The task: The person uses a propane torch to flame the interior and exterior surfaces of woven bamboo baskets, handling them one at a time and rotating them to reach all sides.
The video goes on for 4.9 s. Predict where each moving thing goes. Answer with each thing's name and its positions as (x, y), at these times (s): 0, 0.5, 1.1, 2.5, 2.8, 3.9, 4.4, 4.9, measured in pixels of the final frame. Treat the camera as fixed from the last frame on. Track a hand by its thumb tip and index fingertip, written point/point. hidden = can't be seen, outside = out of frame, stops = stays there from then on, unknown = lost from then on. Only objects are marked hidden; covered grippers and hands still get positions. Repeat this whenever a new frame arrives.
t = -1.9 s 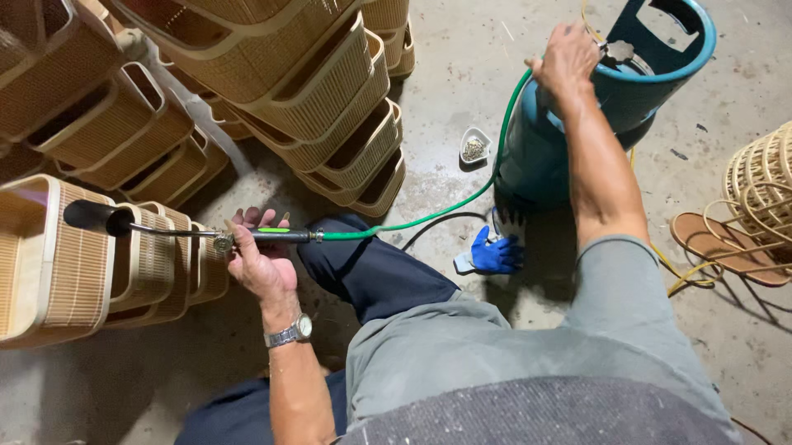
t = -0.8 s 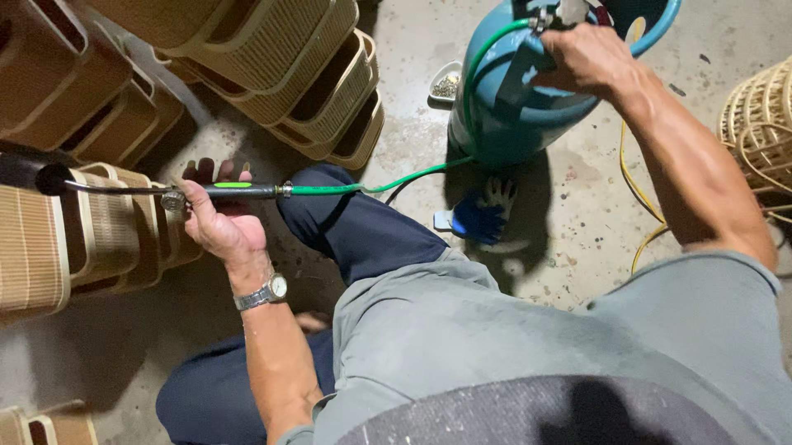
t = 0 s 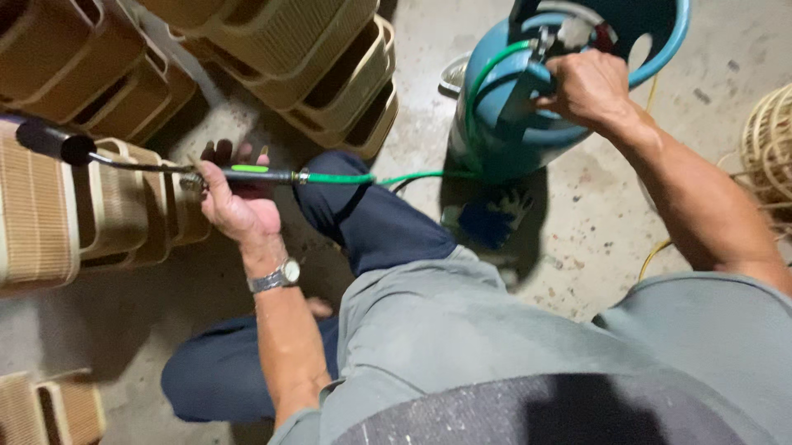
propane torch with green hose: (173, 171) (180, 178) (172, 168) (157, 180) (127, 146) outside outside outside
teal gas cylinder: (538, 93) (550, 86) (502, 86) (502, 115) stops
left hand: (200, 162)/(215, 149) (206, 173)/(224, 162) (196, 161)/(209, 145) (207, 160)/(211, 153) (264, 218)/(279, 218) (312, 301)/(315, 309) (310, 304)/(311, 310) (307, 312)/(307, 316)
right hand: (530, 104)/(551, 87) (512, 90)/(557, 90) (521, 139)/(541, 110) (265, 202)/(218, 163) (200, 167)/(200, 138) (0, 156)/(11, 140) outside outside

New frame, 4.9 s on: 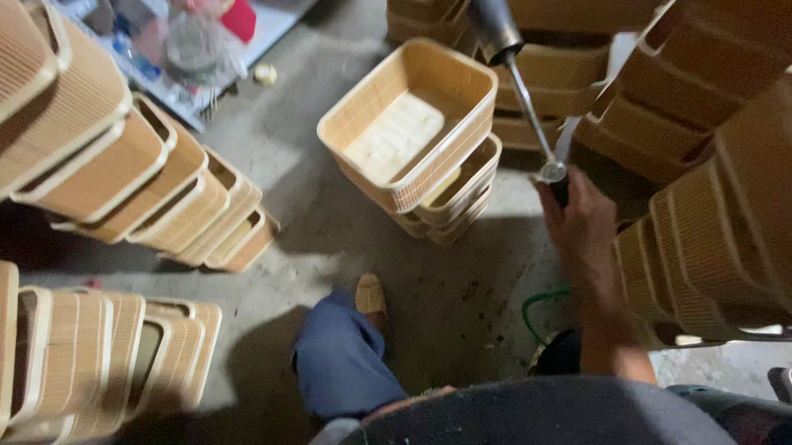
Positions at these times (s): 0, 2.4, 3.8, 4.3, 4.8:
propane torch with green hose: (541, 136) (628, 171) (638, 121) (652, 77) (641, 35)
right hand: (536, 182)/(557, 168) (609, 222)/(636, 211) (676, 159)/(686, 153) (691, 108)/(711, 110) (675, 58)/(704, 53)

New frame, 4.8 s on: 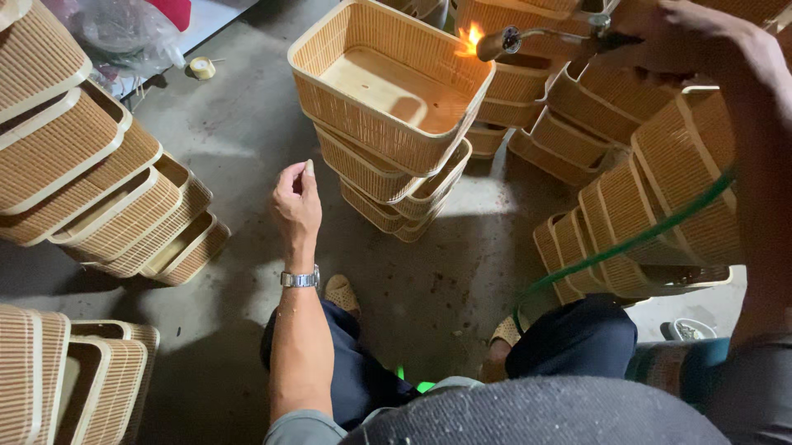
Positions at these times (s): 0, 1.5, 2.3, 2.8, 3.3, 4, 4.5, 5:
propane torch with green hose: (574, 37) outside (354, 12) (356, 53) (445, 104) (489, 178) (545, 199) (561, 159)
rectangular woven bamboo basket: (390, 87) (390, 87) (390, 87) (390, 87) (390, 87) (390, 87) (390, 87) (405, 72)
left hand: (309, 164)/(305, 164) (299, 167)/(297, 163) (299, 160)/(301, 160) (301, 160)/(302, 161) (308, 162)/(310, 166) (322, 167)/(321, 168) (340, 168)/(336, 161) (454, 138)/(447, 116)
right hand: (607, 60)/(624, 56) (414, 7)/outside (389, 35)/(388, 11) (400, 76)/(409, 49) (505, 124)/(519, 109) (531, 223)/(535, 180) (570, 244)/(578, 225) (567, 196)/(569, 186)

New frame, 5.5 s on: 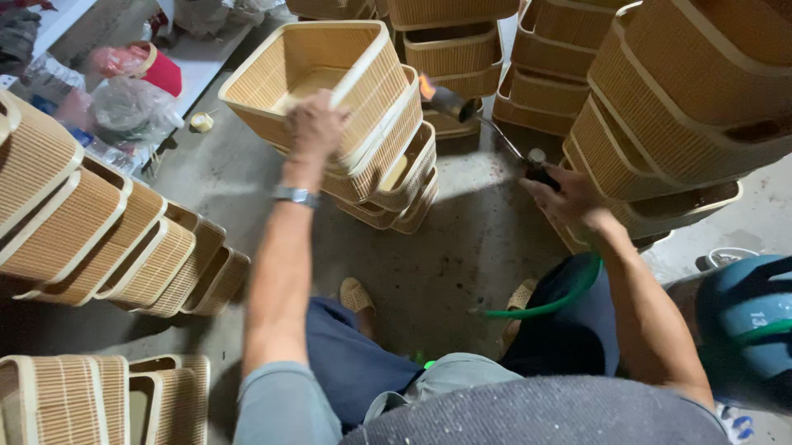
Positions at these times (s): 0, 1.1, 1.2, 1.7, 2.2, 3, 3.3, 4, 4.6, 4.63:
propane torch with green hose: (509, 142) (490, 150) (492, 146) (499, 143) (497, 139) (490, 153) (489, 138) (462, 113) (402, 148) (405, 153)
rectangular woven bamboo basket: (316, 89) (249, 168) (252, 171) (232, 170) (236, 151) (248, 129) (253, 145) (275, 143) (268, 69) (266, 70)
left hand: (349, 106)/(334, 113) (96, 190)/(114, 207) (97, 197)/(113, 209) (167, 225)/(169, 220) (223, 212)/(199, 198) (182, 221)/(201, 196) (175, 213)/(193, 187) (161, 205)/(184, 173) (182, 157)/(200, 130) (182, 157)/(199, 129)
right hand: (525, 185)/(529, 186) (538, 197)/(526, 168) (533, 193)/(525, 168) (541, 191)/(538, 175) (535, 189)/(529, 168) (528, 198)/(524, 180) (518, 181)/(516, 160) (501, 165)/(494, 144) (464, 204)/(449, 161) (467, 206)/(450, 165)

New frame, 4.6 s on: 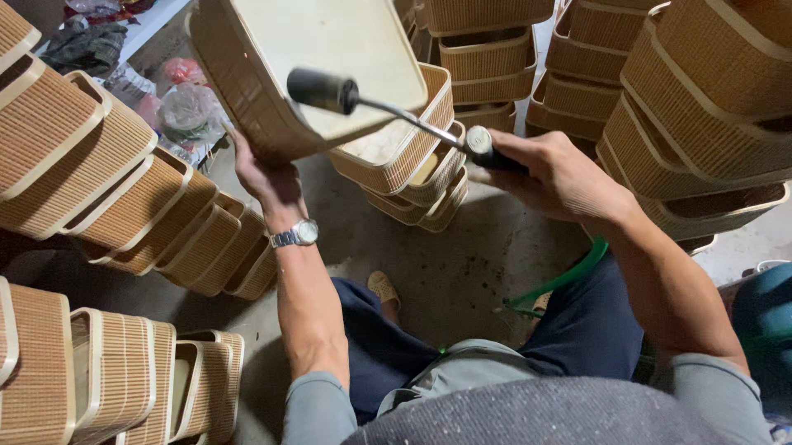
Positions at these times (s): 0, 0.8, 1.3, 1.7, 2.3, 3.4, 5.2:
propane torch with green hose: (429, 129) (462, 142) (511, 118) (517, 141) (581, 118) (574, 136) hidden
rectangular woven bamboo basket: (307, 64) (281, 71) (272, 73) (260, 80) (314, 128) (356, 77) (379, 84)
left hand: (232, 136)/(247, 112) (216, 142)/(225, 117) (210, 156)/(219, 130) (223, 177)/(236, 158) (178, 151)/(195, 168) (387, 92)/(372, 113) outside
right hand: (485, 180)/(471, 141) (499, 191)/(496, 164) (528, 166)/(531, 169) (549, 183)/(554, 198) (619, 162)/(608, 161) (606, 197)/(605, 196) unknown

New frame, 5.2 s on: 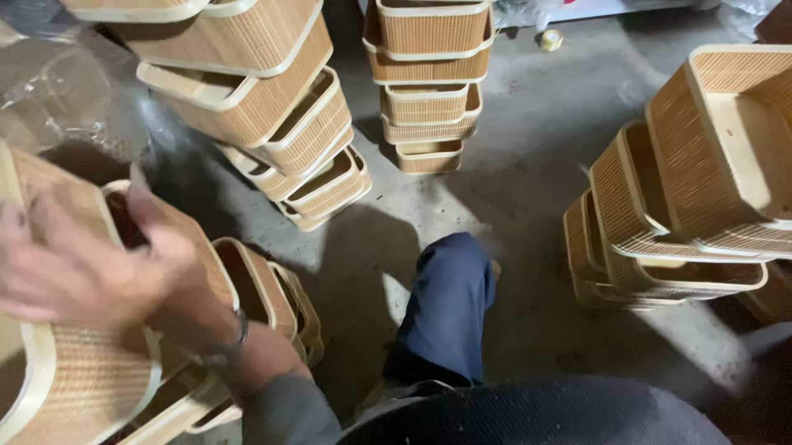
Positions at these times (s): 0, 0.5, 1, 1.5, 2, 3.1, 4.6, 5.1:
rectangular woven bamboo basket: (62, 315) (48, 300) (274, 199) (686, 97) (765, 156) (762, 150) stops
left hand: (146, 190)/(61, 189) (119, 307)/(13, 328) (236, 287)/(201, 281) (724, 184)/(675, 170) (698, 183)/(709, 154) (545, 197)/(546, 198) (551, 195)/(553, 205) (554, 190)/(551, 201)

